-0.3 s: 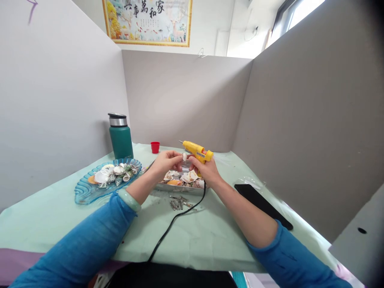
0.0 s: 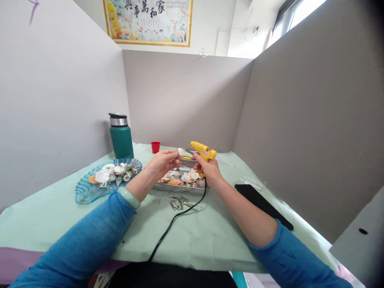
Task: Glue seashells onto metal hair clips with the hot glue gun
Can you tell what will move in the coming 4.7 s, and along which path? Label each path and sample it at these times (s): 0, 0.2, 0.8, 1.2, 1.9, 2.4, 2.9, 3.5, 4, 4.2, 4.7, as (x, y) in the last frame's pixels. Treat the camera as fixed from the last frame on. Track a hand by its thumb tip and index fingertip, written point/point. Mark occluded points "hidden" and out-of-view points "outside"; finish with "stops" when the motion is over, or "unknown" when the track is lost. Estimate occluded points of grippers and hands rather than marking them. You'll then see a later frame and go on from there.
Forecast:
hair clip with white seashell: (181, 152) (179, 152) (180, 155) (182, 156) (179, 156) (181, 155) (162, 158) (104, 175) hidden hidden hidden
left hand: (180, 153)/(180, 153) (178, 153)/(177, 153) (181, 157)/(178, 157) (180, 158)/(180, 157) (176, 156)/(179, 157) (177, 156)/(181, 157) (163, 162)/(161, 157) (100, 175)/(104, 170) (153, 156)/(156, 156) (169, 174)/(171, 174) (176, 163)/(174, 164)

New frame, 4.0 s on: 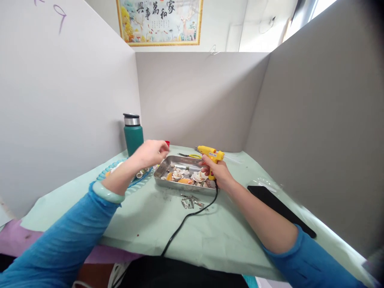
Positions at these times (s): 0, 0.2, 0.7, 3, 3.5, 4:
left hand: (166, 155)/(168, 154) (181, 172)/(182, 173) (187, 162)/(185, 163) unknown

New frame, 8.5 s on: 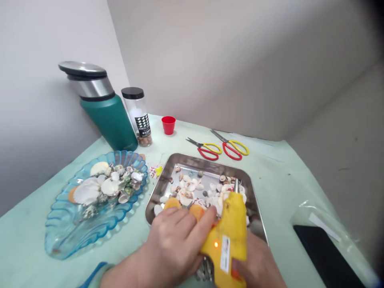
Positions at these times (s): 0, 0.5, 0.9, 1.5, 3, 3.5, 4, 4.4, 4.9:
yellow hot glue gun: (229, 238) (189, 204) (203, 208) (309, 229) (316, 233) (327, 226) (334, 226) (339, 226) (339, 227)
left hand: (203, 237)/(215, 210) (197, 224)/(192, 216) (211, 235)/(202, 200) (212, 215)/(211, 201) (225, 228)/(232, 209) (197, 193)/(201, 185) (232, 209)/(233, 201) (233, 211)/(237, 205) (236, 211)/(240, 208)
right hand: (217, 245)/(211, 246) (218, 250)/(219, 256) outside/(223, 253) (273, 238)/(262, 207) (287, 234)/(273, 217) (296, 222)/(286, 211) (301, 222)/(292, 209) (306, 221)/(295, 209) (308, 220)/(296, 209)

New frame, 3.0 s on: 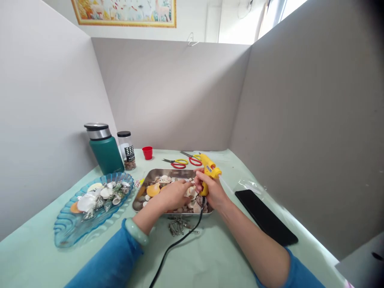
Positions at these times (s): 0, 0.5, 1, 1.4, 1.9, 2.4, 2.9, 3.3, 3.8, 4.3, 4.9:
yellow hot glue gun: (209, 170) (215, 167) (217, 167) (219, 166) (220, 167) (220, 167) (218, 167) (192, 166) (195, 168) (198, 167) (199, 166)
small seashell: hidden hidden hidden hidden hidden hidden hidden (180, 178) (181, 176) (180, 178) (171, 169)
left hand: (187, 199)/(192, 188) (169, 185)/(172, 182) (191, 187)/(193, 185) (191, 188)/(195, 186) (194, 189)/(197, 188) (192, 185)/(195, 186) (188, 180)/(189, 181) (178, 182)/(181, 180) (182, 181)/(180, 176) (181, 179)/(180, 177) (171, 171)/(171, 168)
right hand: (197, 172)/(197, 172) (203, 169)/(204, 169) (205, 168)/(206, 168) (207, 168)/(208, 168) (208, 167)/(209, 168) (208, 167)/(209, 168) (206, 168)/(208, 168) (181, 174)/(185, 172) (181, 178)/(186, 172) (184, 176)/(188, 171) (190, 171)/(191, 176)

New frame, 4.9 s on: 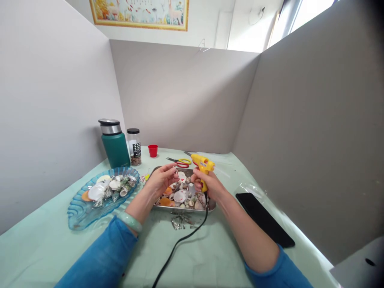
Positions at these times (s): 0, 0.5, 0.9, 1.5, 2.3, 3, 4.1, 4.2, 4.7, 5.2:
yellow hot glue gun: (203, 166) (205, 163) (194, 170) (204, 163) (209, 161) (210, 162) (206, 163) (203, 164) (195, 173) (192, 175)
small seashell: (176, 167) (174, 170) (168, 169) (161, 166) (165, 166) (185, 184) (175, 171) (172, 170) stops
left hand: (177, 169)/(176, 166) (172, 169)/(170, 167) (170, 168)/(168, 166) (163, 164)/(161, 162) (169, 168)/(167, 166) (188, 190)/(185, 189) (176, 171)/(175, 170) (174, 171)/(173, 169) stops
right hand: (195, 170)/(195, 174) (200, 168)/(197, 167) (189, 179)/(188, 175) (197, 170)/(197, 167) (201, 167)/(202, 165) (201, 167)/(202, 166) (201, 170)/(197, 168) (199, 171)/(195, 172) (192, 179)/(187, 186) (189, 182)/(189, 192)

